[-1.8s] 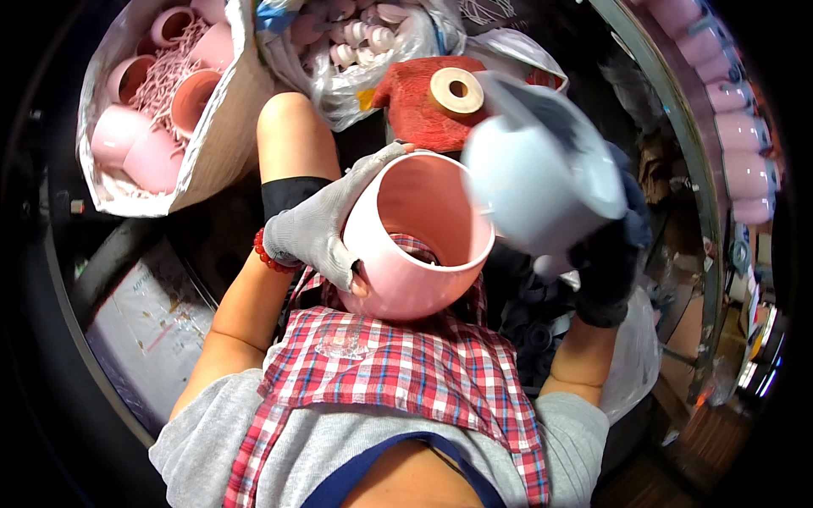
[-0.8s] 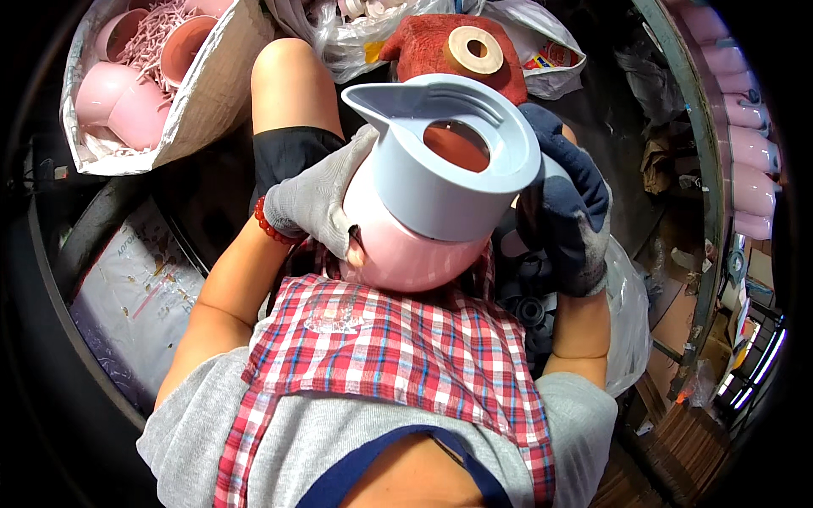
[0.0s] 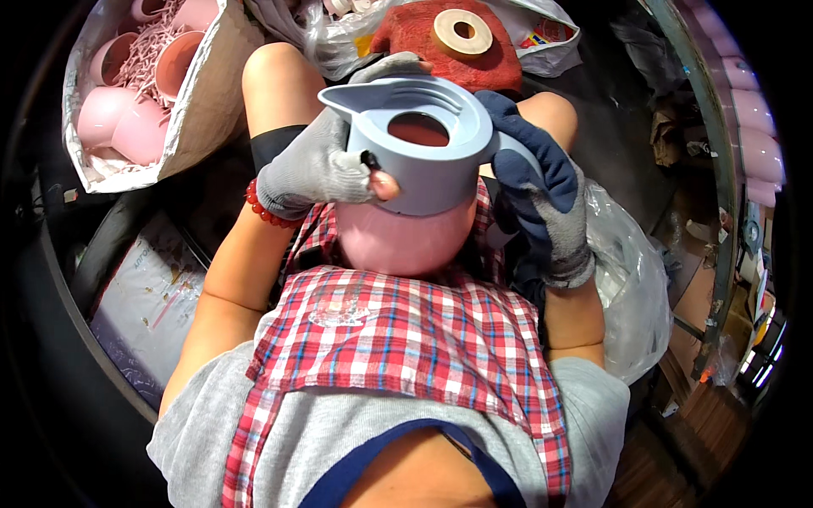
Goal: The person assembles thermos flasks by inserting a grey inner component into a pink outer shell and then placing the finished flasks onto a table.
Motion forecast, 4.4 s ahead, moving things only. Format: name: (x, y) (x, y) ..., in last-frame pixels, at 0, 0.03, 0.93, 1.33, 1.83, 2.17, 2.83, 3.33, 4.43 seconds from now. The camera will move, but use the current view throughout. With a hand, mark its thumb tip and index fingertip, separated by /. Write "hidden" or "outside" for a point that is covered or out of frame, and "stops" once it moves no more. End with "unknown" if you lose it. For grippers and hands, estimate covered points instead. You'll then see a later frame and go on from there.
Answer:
pink flask shell: (405, 231) (405, 232) (409, 28) (452, 28) (456, 33) (453, 25) (391, 36) hidden hidden
grey flask top with spout and handle: (417, 142) (420, 142) outside outside (465, 4) outside outside hidden hidden
cream tape roll: (462, 33) (462, 33) outside outside outside outside (484, 30) (492, 31) (492, 31)
left hand: (395, 204)/(417, 63) (399, 206)/(418, 63) outside (479, 11)/outside (458, 45)/outside (452, 52)/outside (370, 39)/outside outside (414, 47)/(404, 43)
right hand: (494, 173)/(491, 113) (494, 172)/(491, 112) (439, 52)/(449, 11) outside outside outside (536, 10)/outside unknown

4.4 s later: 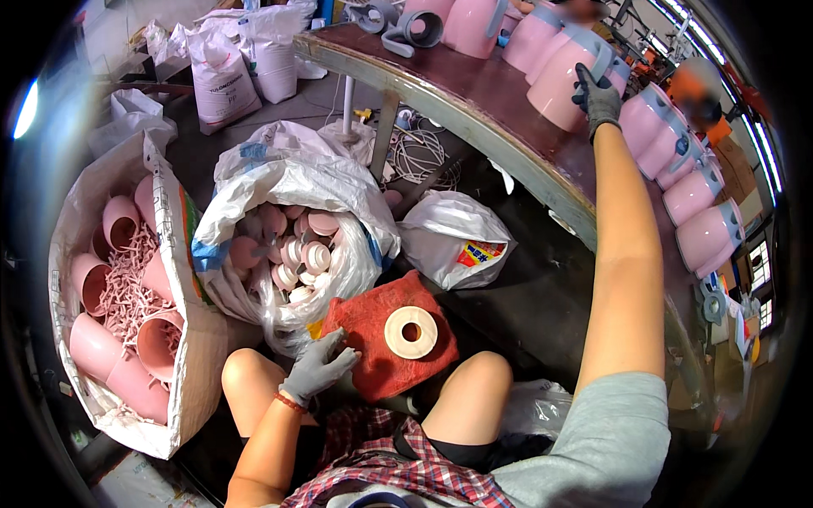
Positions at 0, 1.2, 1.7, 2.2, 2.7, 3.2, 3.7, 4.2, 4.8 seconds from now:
clear plastic bag of grey parts: (533, 417) (532, 470) (517, 472) (535, 469) (591, 441) (540, 454) (529, 449) (526, 462) (518, 462)
left hand: (355, 354)/(347, 340) (338, 358)/(336, 337) (334, 354)/(333, 335) (336, 360)/(335, 340) (366, 398)/(361, 362) (366, 392)/(365, 366) (347, 366)/(351, 349) (311, 365)/(317, 348) (227, 353)/(232, 329)
right hand: (574, 65)/(578, 81) (466, 500)/(479, 490) outside outside outside outside outside/(469, 504) (621, 421)/(620, 417) outside/(547, 502)

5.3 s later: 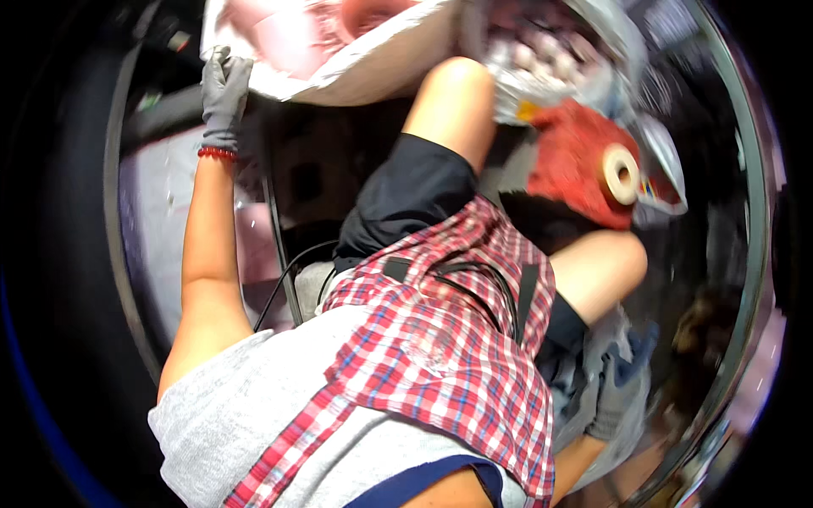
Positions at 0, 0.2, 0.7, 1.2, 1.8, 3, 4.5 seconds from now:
pink flask shell: (255, 241) (255, 241) (221, 267) (569, 428) (507, 349) (542, 312) (583, 306)
pink plastic sprue: hidden hidden (227, 211) (275, 222) (494, 272) (548, 250) hidden
left hand: (248, 64)/(234, 51) (186, 161)/(162, 164) (239, 218)/(233, 223) (423, 321)/(412, 239) (439, 244)/(414, 225) (521, 303)/(513, 263) (526, 169)/(545, 143)
right hand: (605, 351)/(638, 328) (594, 291)/(628, 239) (512, 261)/(513, 203) (522, 311)/(576, 217) (653, 314)/(661, 286) (537, 268)/(559, 223) (678, 344)/(684, 313)

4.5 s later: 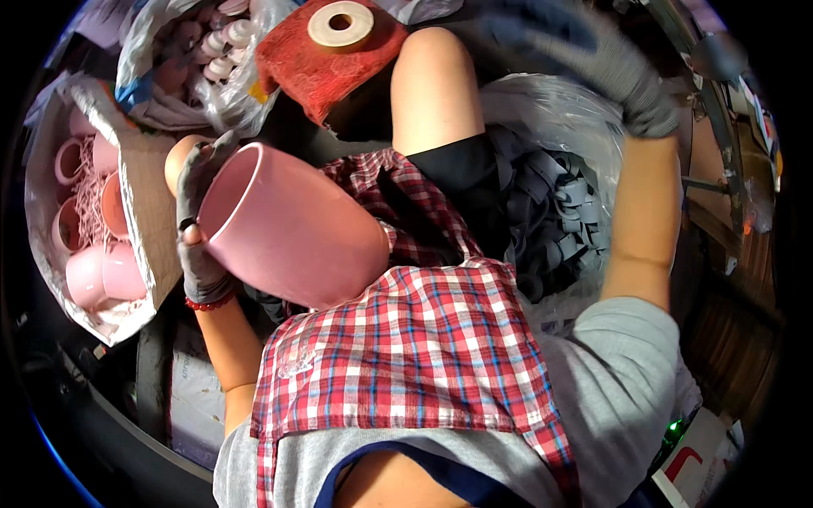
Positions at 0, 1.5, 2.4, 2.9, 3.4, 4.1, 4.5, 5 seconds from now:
cream tape roll: (339, 24) (339, 24) (339, 24) (339, 24) (339, 24) (324, 5) outside hidden
pink flask shell: (295, 229) (327, 201) (348, 249) (347, 256) (328, 268) (280, 214) (233, 94) (271, 54)
grey flask top with spout and handle: hidden (410, 27) (247, 199) (248, 209) (279, 186) (186, 145) (186, 11) outside
left hand: (180, 228)/(212, 147) (228, 242)/(292, 99) (272, 273)/(308, 123) (269, 265)/(325, 129) (303, 240)/(326, 105) (171, 252)/(156, 127) (206, 86)/(119, 24) (281, 28)/outside
right hand: (519, 45)/(487, 14) (503, 22)/outside (319, 209)/(190, 161) (294, 242)/(219, 176) (313, 210)/(232, 160) (316, 8)/outside (345, 10)/outside unknown

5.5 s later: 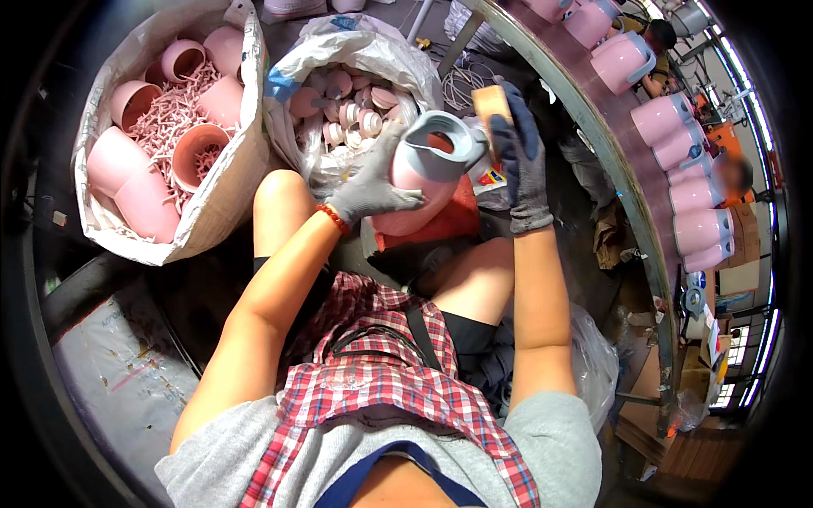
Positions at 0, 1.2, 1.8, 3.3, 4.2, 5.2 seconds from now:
cream tape roll: (493, 117) (436, 192) stops
pink flask shell: (413, 197) (583, 108) (593, 60) stops
grey flask top with spout and handle: (440, 144) (620, 67) (632, 45) hidden hidden hidden
pink flask shell: hidden hidden hidden (159, 336) (150, 371) (303, 293)
left hand: (418, 199)/(405, 122) (349, 163)/(376, 155) (378, 185)/(385, 180) (127, 305)/(102, 311) (122, 368)/(126, 378) (262, 326)/(231, 292)
right hand: (484, 125)/(504, 93) (643, 134)/(643, 129) (611, 93)/(632, 93) (649, 183)/(649, 186) (537, 169)/(533, 155) (490, 192)/(471, 189)

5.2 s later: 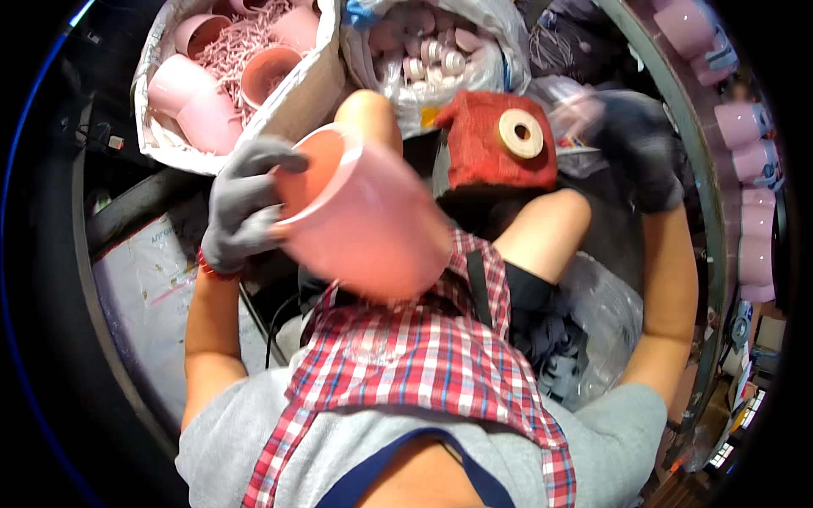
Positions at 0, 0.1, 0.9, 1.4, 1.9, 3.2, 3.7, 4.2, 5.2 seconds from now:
cream tape roll: (521, 133) (521, 133) (521, 133) (521, 133) (521, 133) (521, 133) (524, 125) (527, 118) (568, 27)
pink flask shell: (366, 213) (350, 226) (403, 228) (439, 215) (480, 246) (448, 286) (455, 262) (458, 126) (526, 112)
grey flask top with spout and handle: hidden hidden hidden hidden (670, 257) (497, 216) (494, 184) (445, 28) (547, 65)
left hand: (314, 242)/(289, 205) (275, 212)/(276, 201) (371, 112)/(404, 131) (404, 218)/(427, 121) (444, 205)/(505, 171) (426, 247)/(478, 217) (470, 203)/(491, 158) (450, 70)/(424, 3) (525, 113)/(519, 40)
right hand: (586, 142)/(566, 134) (625, 84)/(609, 79) (540, 336)/(555, 330) (551, 323)/(562, 322) (705, 274)/(693, 212) (487, 240)/(480, 167) (524, 130)/(500, 100) (507, 132)/(533, 92) (562, 28)/outside

